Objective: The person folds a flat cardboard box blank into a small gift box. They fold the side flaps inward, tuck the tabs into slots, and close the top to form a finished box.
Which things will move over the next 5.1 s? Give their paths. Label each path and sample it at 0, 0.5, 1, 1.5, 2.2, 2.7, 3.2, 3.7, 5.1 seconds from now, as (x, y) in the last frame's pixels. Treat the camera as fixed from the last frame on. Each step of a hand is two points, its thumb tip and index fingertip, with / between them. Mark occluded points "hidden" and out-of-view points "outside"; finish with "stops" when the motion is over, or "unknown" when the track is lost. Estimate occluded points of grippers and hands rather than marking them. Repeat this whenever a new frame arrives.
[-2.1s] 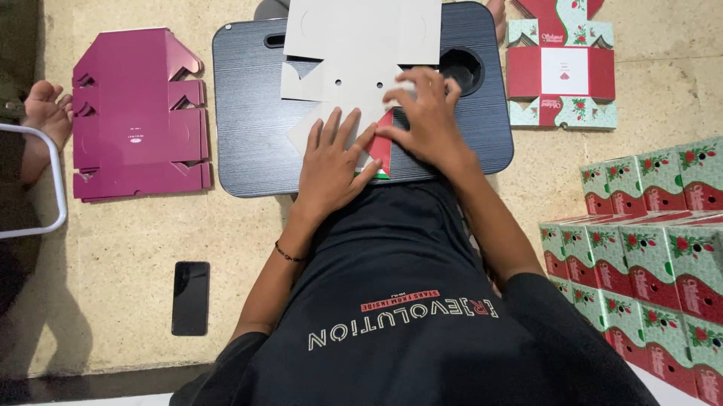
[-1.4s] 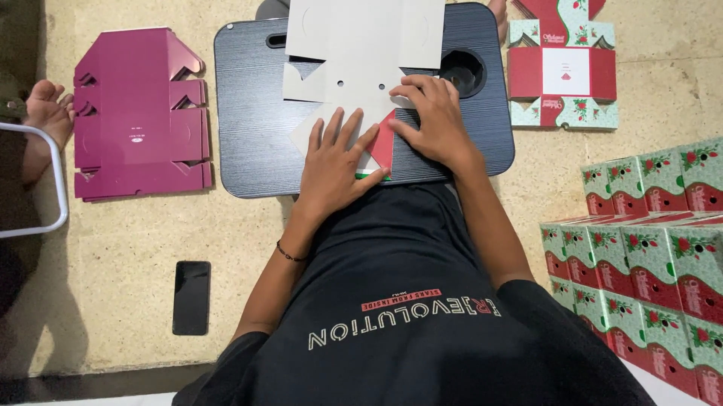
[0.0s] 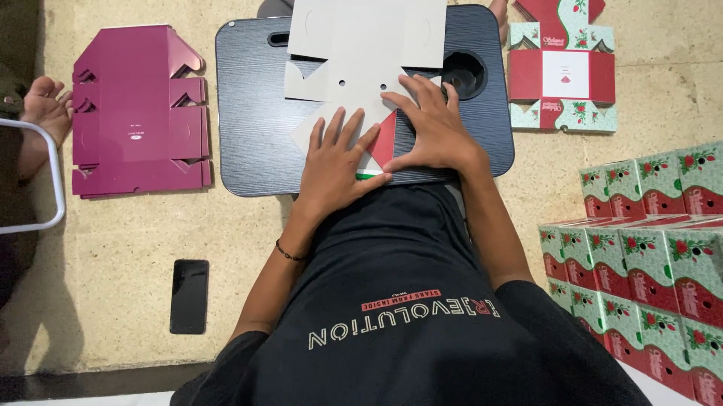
red and mint floral cardboard box blank: (364, 65) (374, 69) (397, 99) (398, 100) (398, 101) (397, 101) (396, 101) (396, 101) (378, 113)
left hand: (392, 177)/(379, 124) (382, 157)/(374, 132) (381, 149)/(369, 154) (378, 149)/(389, 133) (378, 149)/(390, 133) (379, 149)/(389, 134) (378, 149)/(389, 134) (379, 149)/(389, 134) (352, 158)/(360, 148)
right hand: (381, 173)/(382, 95) (408, 115)/(423, 93) (409, 134)/(408, 98) (390, 147)/(400, 95) (397, 139)/(407, 92) (384, 148)/(394, 100) (391, 141)/(400, 97) (410, 129)/(420, 89) (452, 167)/(464, 96)

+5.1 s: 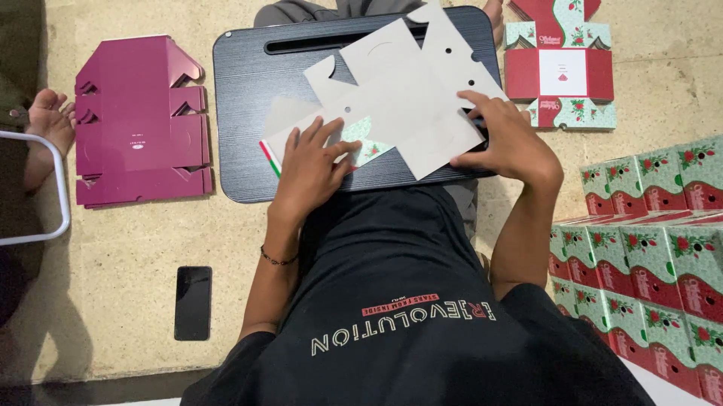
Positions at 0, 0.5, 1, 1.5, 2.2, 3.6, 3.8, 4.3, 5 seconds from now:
red and mint floral cardboard box blank: (374, 115) (347, 108) (343, 113) (339, 116) (337, 117) (338, 116) (338, 116) (337, 117) (323, 130)
left hand: (349, 160)/(357, 150) (358, 159)/(347, 125) (386, 152)/(377, 100) (385, 151)/(367, 105) (385, 150)/(367, 107) (386, 153)/(369, 108) (387, 152)/(369, 108) (385, 150)/(370, 108) (360, 160)/(354, 130)
right hand: (449, 167)/(459, 96) (412, 109)/(427, 76) (403, 106)/(420, 73) (415, 102)/(422, 78) (391, 148)/(387, 124) (403, 147)/(391, 141) (417, 133)/(411, 127) (432, 132)/(419, 126) (447, 105)/(449, 91)

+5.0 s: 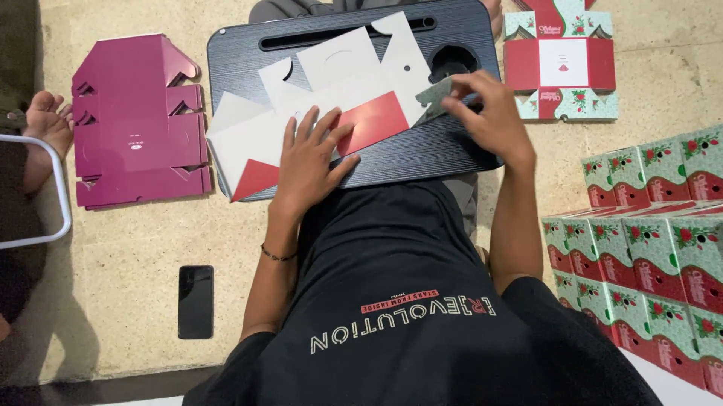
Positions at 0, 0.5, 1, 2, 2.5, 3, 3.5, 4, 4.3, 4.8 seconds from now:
red and mint floral cardboard box blank: (320, 129) (293, 148) (291, 151) (290, 151) (291, 151) (291, 145) (328, 53) (334, 53) stops
left hand: (357, 158)/(351, 128) (349, 141)/(357, 123) (376, 147)/(381, 117) (378, 148)/(379, 117) (378, 148)/(379, 117) (382, 170)/(380, 138) (364, 138)/(369, 123) (375, 147)/(365, 117) (366, 137)/(363, 116) (375, 148)/(364, 118)
right hand: (444, 100)/(446, 86) (385, 130)/(400, 91) (395, 131)/(403, 85) (380, 136)/(390, 86) (381, 137)/(390, 86) (379, 147)/(387, 107) (394, 134)/(391, 133) (422, 132)/(429, 105) (384, 147)/(371, 126) (387, 126)/(395, 113)

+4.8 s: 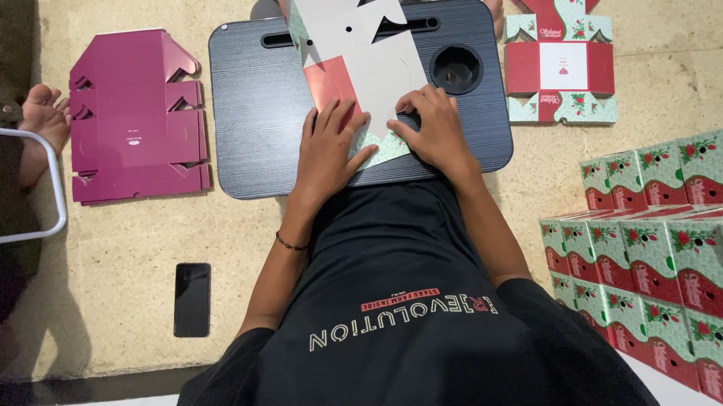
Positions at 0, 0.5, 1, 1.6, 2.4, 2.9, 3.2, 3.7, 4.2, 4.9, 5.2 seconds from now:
red and mint floral cardboard box blank: (338, 50) (338, 50) (338, 51) (338, 51) (336, 51) (350, 55) (357, 58) (370, 62) (381, 65) stops
left hand: (377, 147)/(367, 117) (377, 146)/(371, 118) (377, 147)/(372, 119) (378, 147)/(372, 119) (376, 146)/(371, 119) (371, 158)/(369, 128) (363, 167)/(364, 127) (361, 159)/(363, 125) (351, 137)/(361, 104) (372, 145)/(373, 113) (374, 144)/(371, 115)
right hand: (390, 125)/(398, 113) (392, 127)/(405, 117) (395, 142)/(415, 126) (390, 128)/(414, 118) (391, 120)/(413, 115) (415, 104)/(435, 63) (409, 115)/(437, 71) (414, 120)/(413, 87) (383, 126)/(384, 76) (383, 150)/(396, 111) (386, 133)/(399, 103)

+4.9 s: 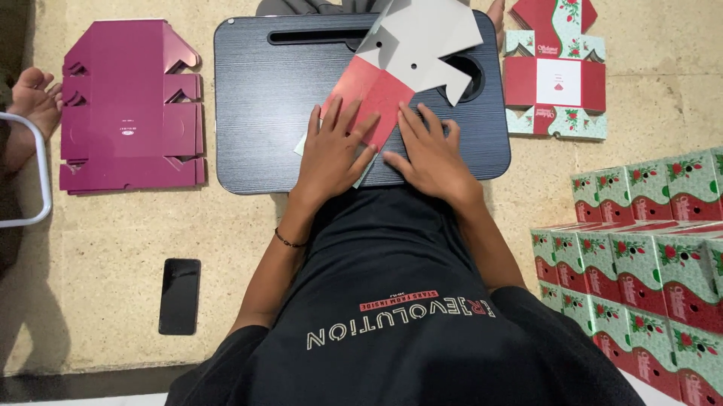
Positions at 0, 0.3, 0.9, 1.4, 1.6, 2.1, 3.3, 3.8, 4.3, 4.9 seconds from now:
red and mint floral cardboard box blank: (389, 70) (387, 68) (388, 67) (383, 60) (384, 60) (385, 60) (388, 76) (388, 96) (385, 98) (378, 104)
left hand: (377, 146)/(379, 115) (378, 146)/(377, 116) (377, 146)/(376, 117) (371, 141)/(375, 117) (371, 141)/(376, 116) (371, 142)/(375, 118) (367, 184)/(367, 134) (338, 160)/(342, 160) (388, 159)/(374, 118) (396, 146)/(397, 111)
right hand: (387, 152)/(401, 114) (391, 135)/(405, 107) (391, 134)/(399, 107) (386, 152)/(380, 146) (397, 131)/(394, 114) (392, 137)/(391, 114) (444, 92)/(462, 66) (436, 97)/(428, 89) (408, 114)/(417, 96) (409, 140)/(422, 121)

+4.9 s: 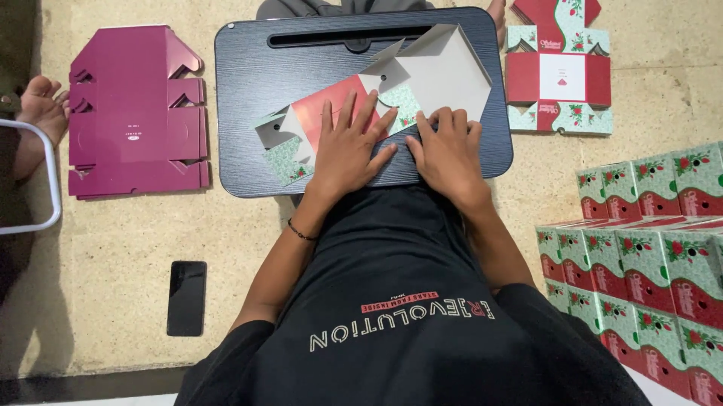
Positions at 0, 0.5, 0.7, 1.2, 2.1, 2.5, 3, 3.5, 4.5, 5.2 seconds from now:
red and mint floral cardboard box blank: (376, 104) (376, 104) (374, 103) (375, 103) (374, 104) (371, 108) (367, 114) stops
right hand: (408, 139)/(420, 120) (426, 141)/(410, 122) (420, 148)/(406, 126) (436, 138)/(420, 113) (412, 154)/(390, 135) (449, 138)/(442, 106) (469, 104)/(469, 103) (433, 108)/(471, 69) (443, 100)/(468, 69) (454, 95)/(471, 68)

